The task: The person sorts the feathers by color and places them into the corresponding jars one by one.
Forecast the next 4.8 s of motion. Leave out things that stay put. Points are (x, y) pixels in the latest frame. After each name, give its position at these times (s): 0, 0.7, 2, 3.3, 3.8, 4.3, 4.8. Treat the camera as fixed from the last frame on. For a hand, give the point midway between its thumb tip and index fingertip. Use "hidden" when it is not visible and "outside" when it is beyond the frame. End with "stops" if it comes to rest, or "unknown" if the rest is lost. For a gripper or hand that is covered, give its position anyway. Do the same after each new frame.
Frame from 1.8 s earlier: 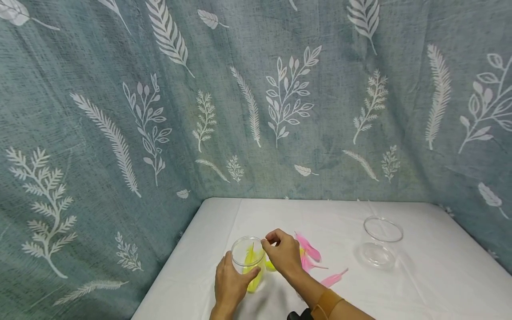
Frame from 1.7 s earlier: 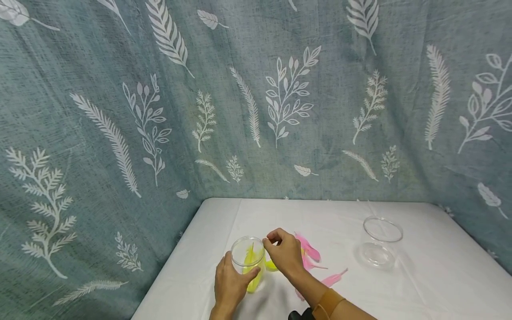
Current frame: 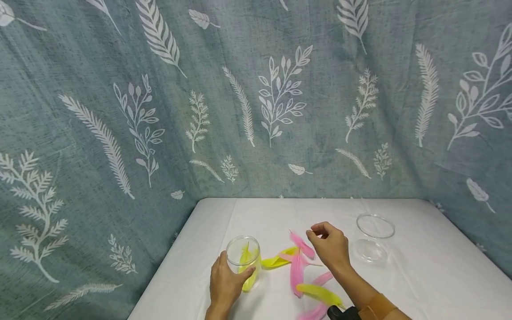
yellow feather: (318, 292) (318, 292) (318, 293) (320, 289) (320, 279) (319, 263) (310, 246)
right hand: (313, 228) (331, 236) (338, 286) (341, 295) (338, 283) (333, 260) (327, 242)

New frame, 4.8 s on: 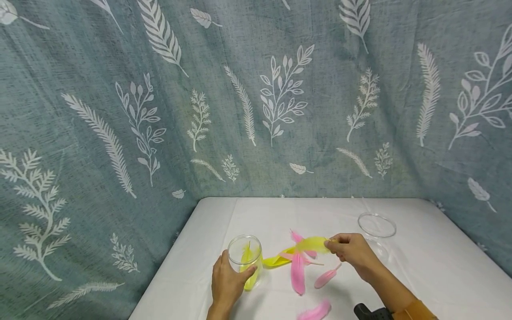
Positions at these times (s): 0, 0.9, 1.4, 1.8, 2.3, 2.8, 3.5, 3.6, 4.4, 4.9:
yellow feather: (313, 244) (287, 230) (274, 229) (259, 233) (255, 242) (251, 247) (249, 252) (249, 252) (251, 258) (252, 261)
right hand: (329, 241) (304, 228) (290, 226) (278, 230) (272, 236) (266, 241) (263, 245) stops

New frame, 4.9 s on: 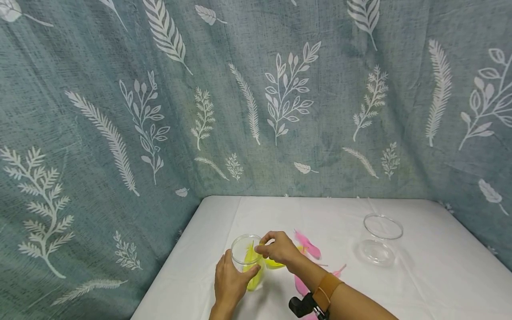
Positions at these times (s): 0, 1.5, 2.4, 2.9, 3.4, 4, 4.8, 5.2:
right hand: (263, 245) (285, 226) (295, 231) (297, 235) (294, 240) (296, 246) (295, 253) (293, 257)

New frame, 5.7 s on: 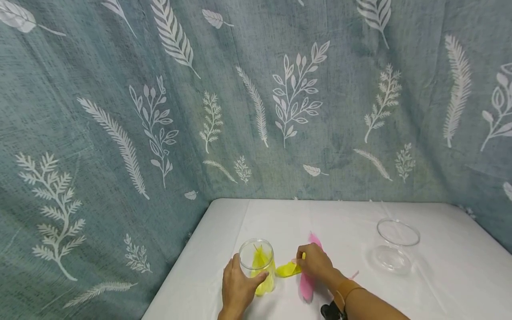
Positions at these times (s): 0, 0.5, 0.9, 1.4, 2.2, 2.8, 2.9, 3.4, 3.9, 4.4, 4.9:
yellow feather: (297, 262) (290, 249) (298, 238) (311, 242) (315, 247) (323, 240) (324, 236) (324, 223) (314, 216) (302, 213) (288, 217)
right hand: (302, 258) (302, 245) (307, 238) (315, 241) (320, 237) (333, 223) (335, 221) (336, 210) (326, 203) (314, 200) (300, 205)

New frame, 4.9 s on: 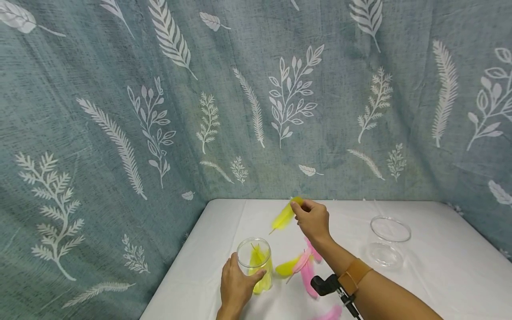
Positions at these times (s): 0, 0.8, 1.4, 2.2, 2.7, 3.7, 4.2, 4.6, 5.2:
yellow feather: (286, 215) (269, 230) (262, 243) (259, 253) (258, 257) (260, 264) (260, 264) (260, 264) hidden
right hand: (296, 203) (279, 217) (273, 227) (268, 239) (265, 243) (273, 226) (283, 223) (286, 229) (286, 242)

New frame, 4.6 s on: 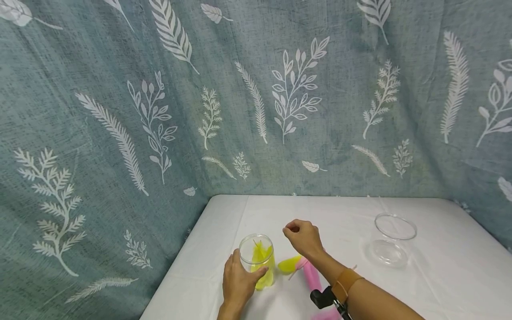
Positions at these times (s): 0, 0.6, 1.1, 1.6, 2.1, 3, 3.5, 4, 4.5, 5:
yellow feather: (290, 264) (290, 264) (290, 264) (280, 265) (280, 268) (281, 252) (287, 238) (290, 234) (290, 226) (284, 217)
right hand: (289, 226) (288, 240) (285, 249) (284, 263) (287, 268) (290, 254) (294, 240) (299, 226) (300, 214) (295, 204)

